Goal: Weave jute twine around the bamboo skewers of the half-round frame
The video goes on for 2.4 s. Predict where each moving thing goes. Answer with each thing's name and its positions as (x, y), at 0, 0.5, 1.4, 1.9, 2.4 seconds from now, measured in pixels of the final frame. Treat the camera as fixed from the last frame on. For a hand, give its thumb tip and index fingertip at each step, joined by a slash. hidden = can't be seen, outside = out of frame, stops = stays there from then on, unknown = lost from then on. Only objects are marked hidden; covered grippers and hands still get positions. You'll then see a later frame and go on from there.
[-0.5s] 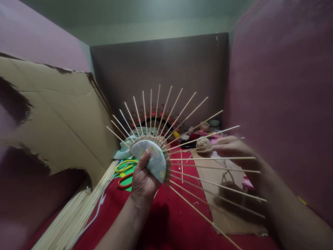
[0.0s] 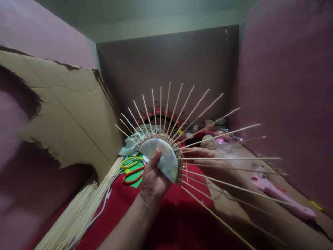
half-round frame with bamboo skewers: (161, 156) (170, 158) (166, 155) (163, 154) (159, 152)
jute twine strand: (184, 150) (196, 155) (194, 157) (195, 157) (204, 148)
left hand: (160, 151)/(162, 144) (174, 158)/(176, 152) (180, 160)/(180, 156) (176, 159)/(175, 155) (172, 156)/(170, 150)
right hand: (196, 161)/(189, 152) (193, 157)/(190, 157) (191, 162)/(194, 167) (196, 163)/(200, 166) (221, 146)/(224, 149)

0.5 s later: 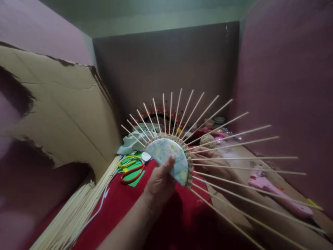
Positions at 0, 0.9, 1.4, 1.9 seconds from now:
half-round frame with bamboo skewers: (169, 157) (164, 154) (161, 153) (158, 151)
jute twine strand: (195, 154) (193, 156) (194, 156) (204, 147)
right hand: (191, 156)/(189, 156) (190, 161)/(193, 166) (195, 162)/(199, 165) (221, 145)/(223, 148)

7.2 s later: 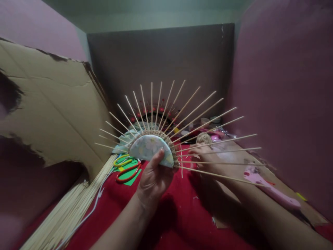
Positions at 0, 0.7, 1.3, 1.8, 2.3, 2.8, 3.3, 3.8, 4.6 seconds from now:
half-round frame with bamboo skewers: (152, 148) (155, 149) (159, 150) (154, 148) (150, 147) (147, 146) (146, 146) (150, 146) (154, 149)
jute twine strand: (189, 149) (185, 159) (188, 161) (190, 156) (208, 148) (214, 148) (225, 150) (195, 172) (187, 158)
left hand: (164, 151)/(164, 148) (169, 151)/(174, 148) (174, 154)/(176, 152) (168, 150)/(169, 148) (163, 148)/(162, 147) (160, 146)/(159, 146) (160, 145)/(158, 145) (161, 145)/(162, 144) (169, 148)/(172, 148)
right hand: (190, 161)/(187, 158) (184, 163)/(186, 165) (187, 164)/(191, 172) (191, 163)/(198, 167) (215, 151)/(217, 152) (224, 149)/(221, 150) (236, 153)/(233, 142) (202, 176)/(203, 181) (188, 157)/(186, 162)

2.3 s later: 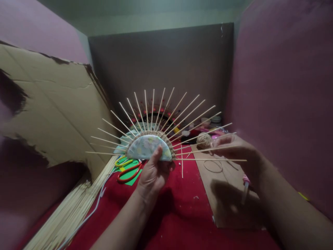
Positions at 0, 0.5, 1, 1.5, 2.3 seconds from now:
jute twine strand: (208, 148) (214, 148) (225, 150) (195, 172) (187, 158)
left hand: (163, 148)/(162, 148) (160, 146)/(159, 146) (160, 145)/(158, 145) (161, 145)/(162, 144) (169, 148)/(172, 148)
right hand: (215, 151)/(217, 152) (224, 149)/(221, 150) (236, 152)/(232, 142) (202, 176)/(203, 181) (187, 157)/(186, 162)

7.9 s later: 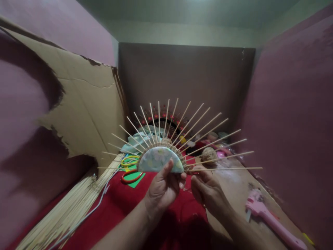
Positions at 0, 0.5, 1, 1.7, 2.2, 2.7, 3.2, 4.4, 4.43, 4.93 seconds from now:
jute twine strand: (191, 174) (191, 174) (194, 178) (196, 180) (199, 183) (202, 182) (214, 174) (204, 167) (204, 167) (209, 172)
left hand: (173, 161)/(178, 165) (176, 163)/(180, 168) (179, 166)/(184, 170) (182, 167)/(188, 171) (182, 167)/(187, 171) (180, 166)/(185, 169) (175, 162)/(178, 162) (174, 163)/(178, 164) (174, 163)/(178, 164) (179, 167)/(183, 169)
right hand: (192, 175)/(189, 174) (192, 175)/(190, 175) (194, 178)/(191, 178) (195, 180)/(193, 182) (196, 179)/(193, 178) (199, 175)/(196, 174) (220, 164)/(219, 166) (216, 170)/(212, 162) (215, 171)/(211, 159) (207, 174)/(208, 178)

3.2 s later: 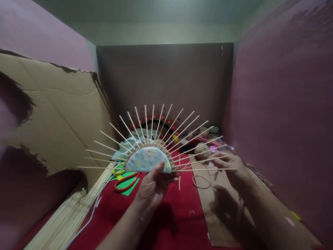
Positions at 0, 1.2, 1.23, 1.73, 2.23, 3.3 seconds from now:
half-round frame with bamboo skewers: (149, 159) (153, 158) (153, 159) (157, 161) (162, 166) (164, 165)
jute twine strand: (204, 170) (194, 164) (193, 164) (198, 169) (192, 166) (195, 166)
left hand: (166, 163)/(168, 163) (165, 164)/(168, 165) (165, 164)/(169, 165) (170, 167)/(174, 169) (177, 174)/(184, 176) (178, 173)/(183, 175)
right hand: (210, 159)/(209, 161) (208, 165)/(204, 158) (207, 167)/(202, 155) (198, 171)/(200, 174) (192, 165)/(193, 170) (195, 167)/(194, 169)

